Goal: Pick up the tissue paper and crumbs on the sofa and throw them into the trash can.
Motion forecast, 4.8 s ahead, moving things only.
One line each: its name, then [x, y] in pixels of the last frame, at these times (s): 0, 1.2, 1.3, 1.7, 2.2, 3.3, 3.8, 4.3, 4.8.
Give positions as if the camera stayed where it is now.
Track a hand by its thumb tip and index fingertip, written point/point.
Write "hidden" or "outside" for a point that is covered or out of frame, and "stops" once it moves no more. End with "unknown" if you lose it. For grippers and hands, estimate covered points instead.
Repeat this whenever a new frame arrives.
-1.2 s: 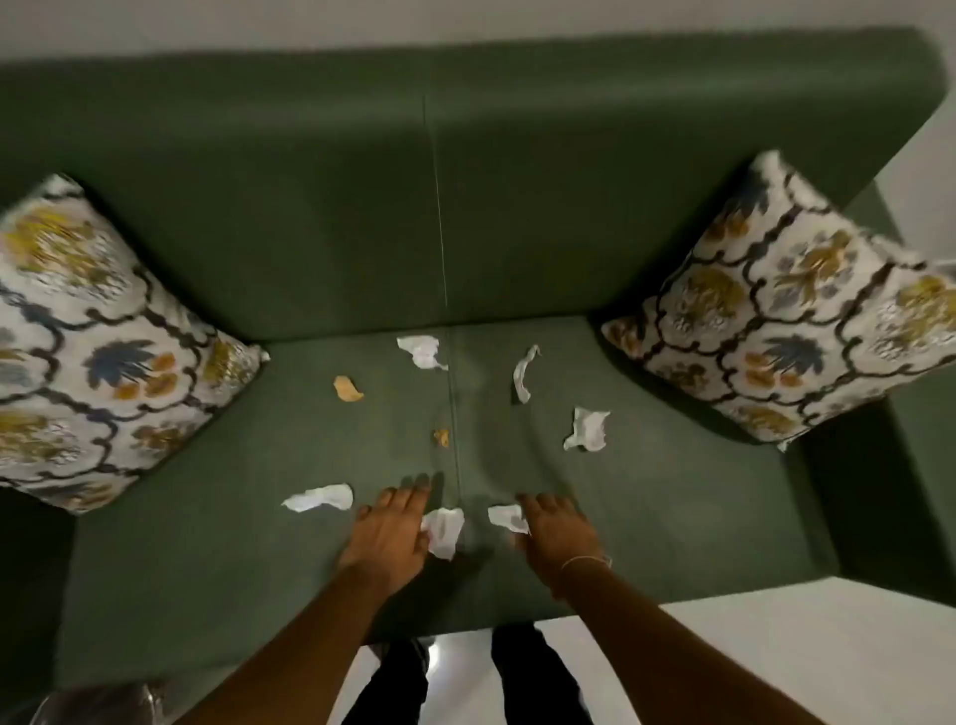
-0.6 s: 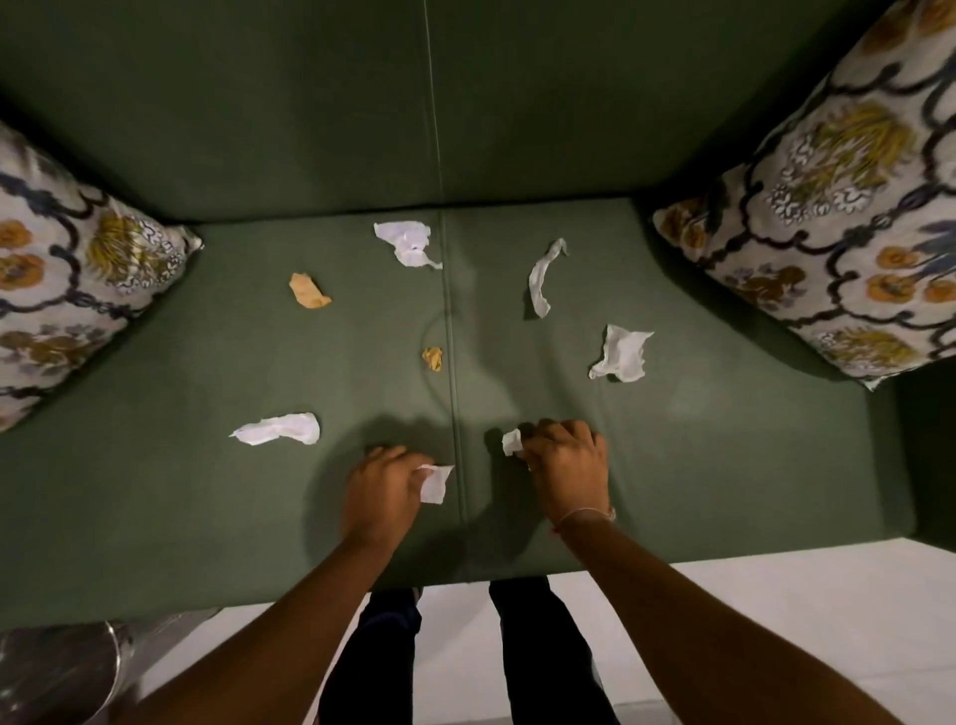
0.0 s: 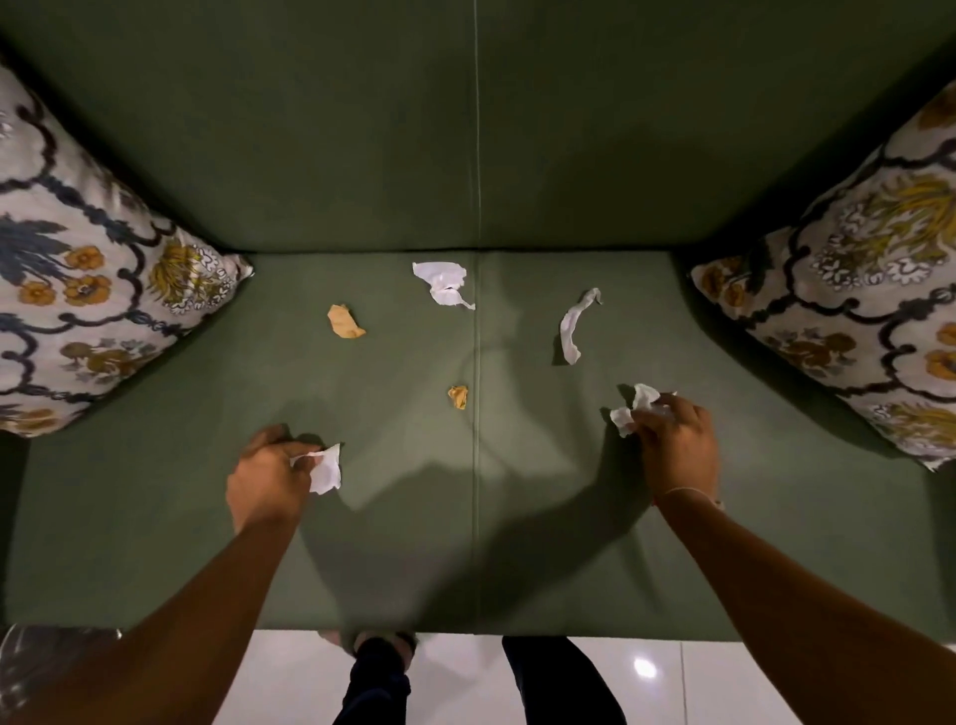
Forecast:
white tissue piece: [324, 469] [29, 678] [41, 664] hidden hidden hidden hidden hidden hidden
small white tissue piece: [623, 420] [38, 660] [50, 658] hidden hidden hidden hidden hidden hidden
long white tissue piece: [303, 459] [17, 683] [29, 669] hidden hidden hidden hidden hidden hidden
crumpled white tissue: [647, 399] [14, 666] [26, 665] hidden hidden hidden hidden hidden hidden
thin twisted tissue strip: [571, 324] [571, 324] [571, 324] [571, 324] [571, 324] [542, 334] [427, 309] [355, 426] [85, 677]
crumpled white tissue with tail: [444, 283] [444, 283] [444, 283] [444, 283] [444, 283] [444, 283] [421, 278] [363, 410] [79, 680]
small orange crumb: [457, 396] [457, 396] [457, 396] [457, 396] [457, 396] [420, 366] [359, 327] [275, 430] hidden
left hand: [310, 464]/[316, 451] [18, 687]/[21, 703] [27, 674]/[39, 686] outside/[5, 714] [1, 673]/[36, 669] [426, 371]/[418, 367] [364, 333]/[359, 325] [279, 437]/[269, 415] [12, 715]/[22, 707]
right hand: [639, 444]/[634, 419] [30, 674]/[56, 658] [33, 676]/[62, 655] [54, 688]/[64, 658] [197, 606]/[193, 578] [545, 310]/[546, 312] [428, 301]/[429, 287] [354, 408]/[358, 404] [79, 674]/[84, 665]

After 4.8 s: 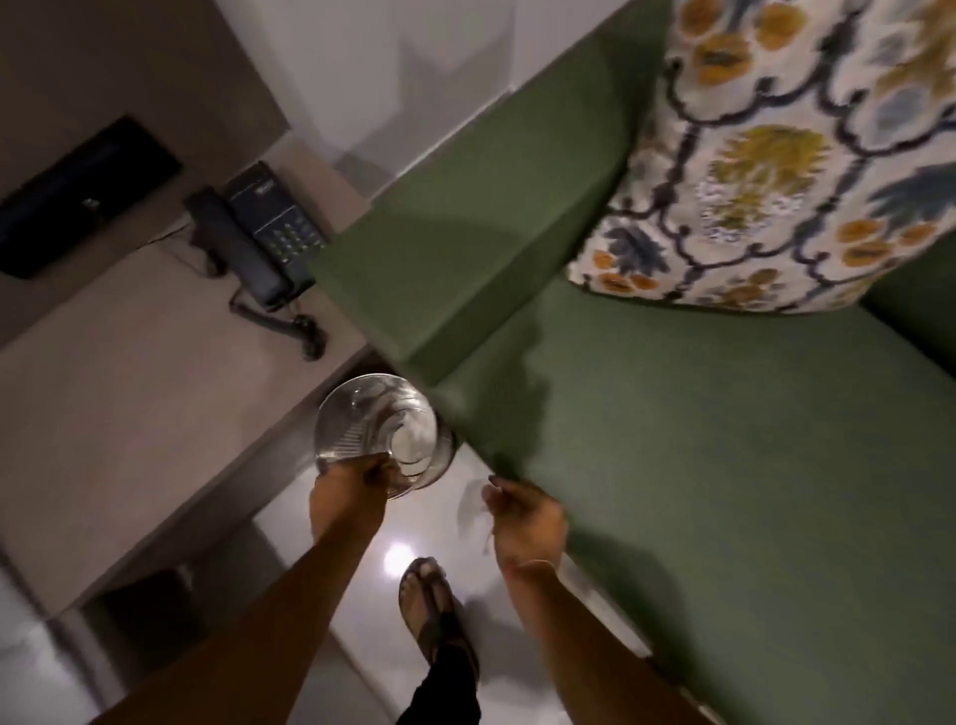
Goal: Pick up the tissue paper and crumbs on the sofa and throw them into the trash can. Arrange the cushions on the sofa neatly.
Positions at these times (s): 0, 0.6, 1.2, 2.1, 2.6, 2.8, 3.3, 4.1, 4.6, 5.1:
thin twisted tissue strip: [487, 501] [378, 428] hidden hidden hidden hidden hidden hidden hidden hidden
crumpled white tissue with tail: [487, 501] [405, 429] hidden hidden hidden hidden hidden hidden hidden hidden
floral patterned cushion: [799, 149] [799, 149] [799, 149] outside outside outside outside outside stops
left hand: [394, 466]/[389, 461] [350, 449]/[343, 439] [556, 407]/[540, 369] [871, 243]/[893, 189] [896, 274]/[903, 187] [886, 276]/[892, 203] [891, 253]/[926, 188] outside outside outside
right hand: [484, 494]/[484, 488] [406, 447]/[416, 435] [680, 398]/[685, 375] outside outside outside outside outside outside outside

